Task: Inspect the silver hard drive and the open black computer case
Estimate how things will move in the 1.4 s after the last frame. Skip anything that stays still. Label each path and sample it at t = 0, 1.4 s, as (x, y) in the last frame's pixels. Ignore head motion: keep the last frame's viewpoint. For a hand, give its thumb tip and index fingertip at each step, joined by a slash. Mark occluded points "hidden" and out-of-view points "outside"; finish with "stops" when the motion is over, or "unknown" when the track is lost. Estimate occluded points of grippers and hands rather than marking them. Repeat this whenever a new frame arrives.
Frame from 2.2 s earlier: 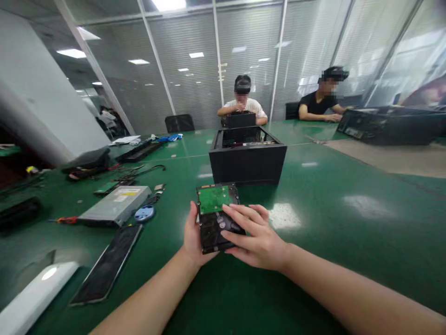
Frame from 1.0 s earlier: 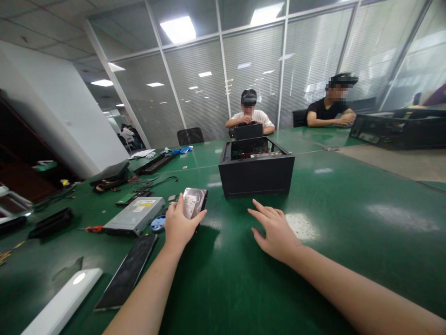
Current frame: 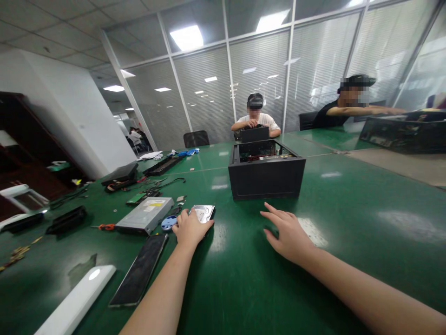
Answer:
silver hard drive: (199, 218) (189, 218)
open black computer case: (266, 170) (275, 189)
left hand: (211, 219)/(197, 209) (206, 207)/(208, 198)
right hand: (270, 230)/(262, 214) (269, 194)/(274, 188)

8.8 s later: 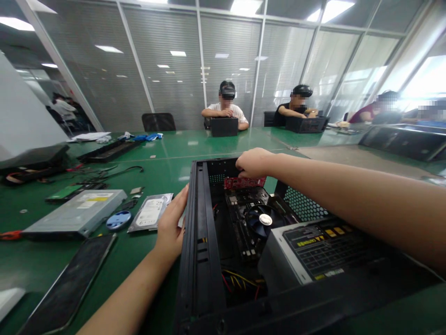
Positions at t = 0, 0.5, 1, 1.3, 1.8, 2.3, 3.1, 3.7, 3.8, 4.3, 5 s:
silver hard drive: (151, 212) (151, 212) (151, 212) (151, 212) (151, 212) (151, 212) (151, 212) (151, 212) (151, 212) (150, 210) (195, 193)
open black computer case: (272, 251) (269, 245) (257, 221) (246, 173) (239, 160) (243, 158) stops
right hand: (241, 177)/(244, 171) (321, 304)/(282, 272) (267, 266)/(255, 218) (249, 185)/(246, 162) (241, 165)/(247, 152) (241, 164)/(249, 152) (236, 165)/(248, 148) (237, 164)/(247, 150) (237, 164)/(247, 150) (244, 173)/(247, 153) (222, 210)/(211, 211)

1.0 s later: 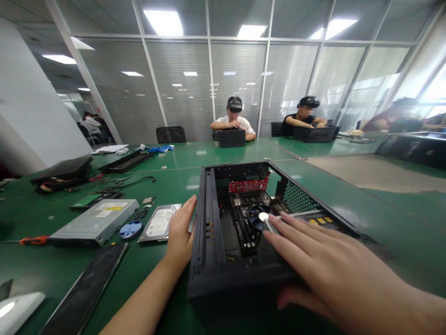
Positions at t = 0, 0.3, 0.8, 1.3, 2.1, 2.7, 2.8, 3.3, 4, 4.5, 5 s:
silver hard drive: (161, 222) (161, 222) (161, 222) (161, 222) (161, 222) (161, 222) (161, 222) (163, 222) (205, 211) (239, 217) (236, 223)
open black computer case: (265, 237) (254, 185) (247, 171) (251, 169) stops
right hand: (277, 287)/(263, 234) (257, 198)/(254, 174) (249, 177)/(255, 163) (248, 175)/(256, 163) (244, 176)/(255, 160) (244, 175)/(255, 162) (245, 175)/(254, 162) (252, 185)/(255, 165) (230, 223)/(218, 223) (231, 218)/(224, 221) (232, 227)/(225, 219)

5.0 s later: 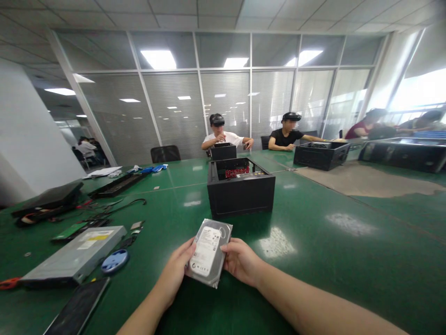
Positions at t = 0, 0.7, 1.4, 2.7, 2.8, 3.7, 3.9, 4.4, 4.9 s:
silver hard drive: (208, 252) (207, 243) (209, 250) (213, 246) (213, 246) (211, 241) stops
left hand: (198, 244)/(199, 238) (191, 240)/(195, 239) (195, 242)/(198, 246) (199, 247)/(201, 237) (200, 248)/(201, 237) (202, 260)/(202, 232) (205, 262)/(202, 232) (210, 268)/(200, 229) (205, 265)/(204, 231)
right hand: (222, 250)/(215, 242) (228, 237)/(215, 229) (221, 239)/(214, 240) (225, 238)/(215, 236) (225, 238)/(215, 236) (227, 258)/(216, 236) (224, 262)/(215, 237) (219, 274)/(214, 237) (221, 275)/(213, 237)

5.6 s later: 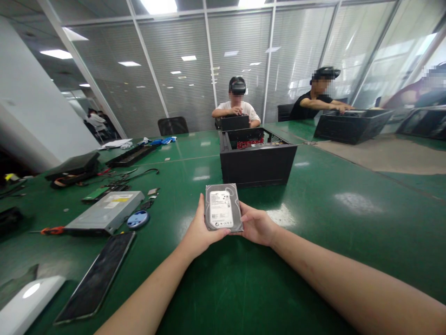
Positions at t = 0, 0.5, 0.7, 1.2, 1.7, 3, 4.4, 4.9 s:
silver hard drive: (223, 207) (222, 207) (221, 207) (223, 208) (221, 210) (220, 222) (226, 242) (225, 238)
left hand: (227, 230)/(200, 195) (225, 228)/(205, 195) (225, 227)/(211, 194) (225, 224)/(211, 195) (206, 206)/(205, 197) (201, 204)/(210, 211) (211, 210)/(208, 220) (222, 224)/(223, 203)
right hand: (243, 223)/(227, 201) (234, 237)/(225, 203) (233, 236)/(225, 204) (229, 237)/(224, 204) (233, 236)/(224, 203) (233, 206)/(223, 212) (226, 229)/(222, 229) (227, 225)/(224, 226)

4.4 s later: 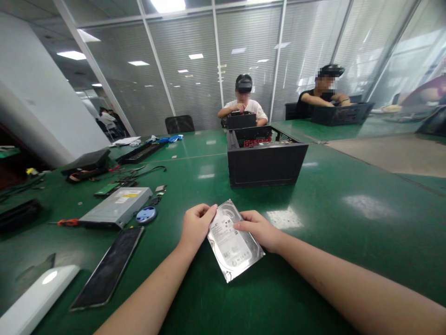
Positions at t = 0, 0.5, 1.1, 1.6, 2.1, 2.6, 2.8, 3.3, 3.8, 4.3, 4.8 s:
silver hard drive: (233, 240) (232, 236) (229, 223) stops
left hand: (218, 208)/(215, 218) (229, 222)/(230, 201) (224, 213)/(208, 193) (218, 209)/(210, 196) (214, 207)/(210, 196) stops
right hand: (233, 227)/(229, 227) (234, 223)/(231, 224) (237, 215)/(230, 214) (235, 216)/(229, 212) (234, 218)/(228, 214) (235, 224)/(230, 218) stops

